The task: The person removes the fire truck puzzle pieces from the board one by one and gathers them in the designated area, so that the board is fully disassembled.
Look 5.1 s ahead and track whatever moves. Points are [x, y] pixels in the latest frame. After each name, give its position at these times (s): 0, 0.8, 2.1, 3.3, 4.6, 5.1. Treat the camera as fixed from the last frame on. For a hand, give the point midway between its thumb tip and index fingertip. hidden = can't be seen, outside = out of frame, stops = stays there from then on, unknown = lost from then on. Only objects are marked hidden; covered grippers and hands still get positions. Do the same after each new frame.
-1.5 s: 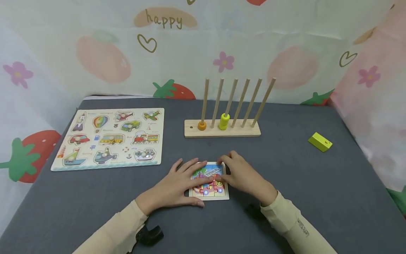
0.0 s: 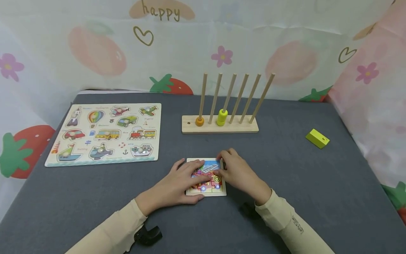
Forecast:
blue jigsaw piece with white ladder: [216, 165] [215, 164] [215, 166] [214, 166] [259, 159] [265, 158]
right hand: [213, 164] [211, 162] [211, 160] [211, 158] [252, 151] [257, 152]

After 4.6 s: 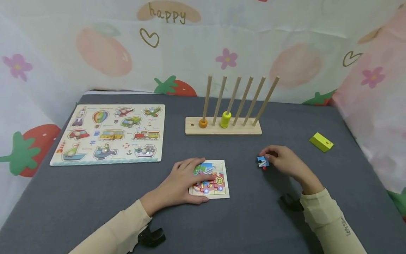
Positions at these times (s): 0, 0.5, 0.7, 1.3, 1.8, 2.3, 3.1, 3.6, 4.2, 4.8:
blue sky jigsaw piece with green tab: [208, 167] [208, 167] [208, 167] [208, 167] [208, 167] [209, 166] [208, 166] [209, 166] [215, 158] [253, 160]
right hand: [255, 154] [260, 155] [259, 157] [241, 153] [214, 165] [211, 167] [211, 165] [210, 159] [215, 155] [251, 154]

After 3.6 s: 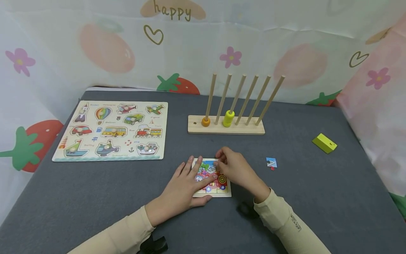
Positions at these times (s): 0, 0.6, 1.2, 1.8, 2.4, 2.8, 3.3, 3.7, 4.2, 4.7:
blue sky jigsaw piece with green tab: [211, 165] [217, 157] [256, 160] stops
right hand: [212, 158] [218, 154] [253, 154] [253, 157] [252, 152] [226, 155] [202, 166] [201, 164] [200, 164] [200, 159]

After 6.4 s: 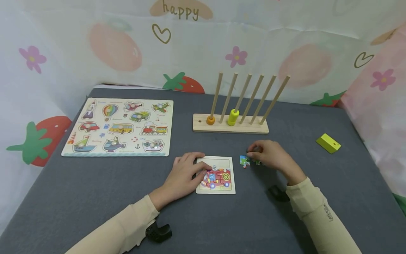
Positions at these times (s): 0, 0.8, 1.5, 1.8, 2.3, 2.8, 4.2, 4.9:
left hand: [206, 168] [206, 168] [205, 168] [209, 172] [216, 182] stops
right hand: [242, 153] [243, 157] [224, 171] [223, 172] [223, 172] [223, 170] [224, 166] [224, 165]

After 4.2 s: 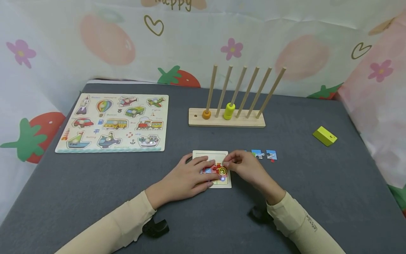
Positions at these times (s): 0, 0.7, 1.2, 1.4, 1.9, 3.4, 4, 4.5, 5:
red jigsaw piece with yellow hose coil: [222, 170] [220, 169] [258, 168] [271, 172] [273, 170] stops
right hand: [220, 161] [220, 160] [254, 160] [267, 163] [270, 162] [220, 173] stops

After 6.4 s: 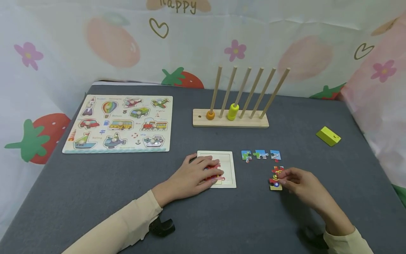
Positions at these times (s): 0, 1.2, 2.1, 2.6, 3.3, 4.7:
jigsaw corner piece with blue wheel: [276, 183] [283, 187] stops
red jigsaw piece with blue window: [216, 167] [216, 167] [216, 167] [215, 170] [223, 166] [264, 169]
left hand: [216, 174] [216, 172] [208, 169] stops
right hand: [270, 176] [273, 181] [215, 166] [215, 163] [223, 157] [261, 165]

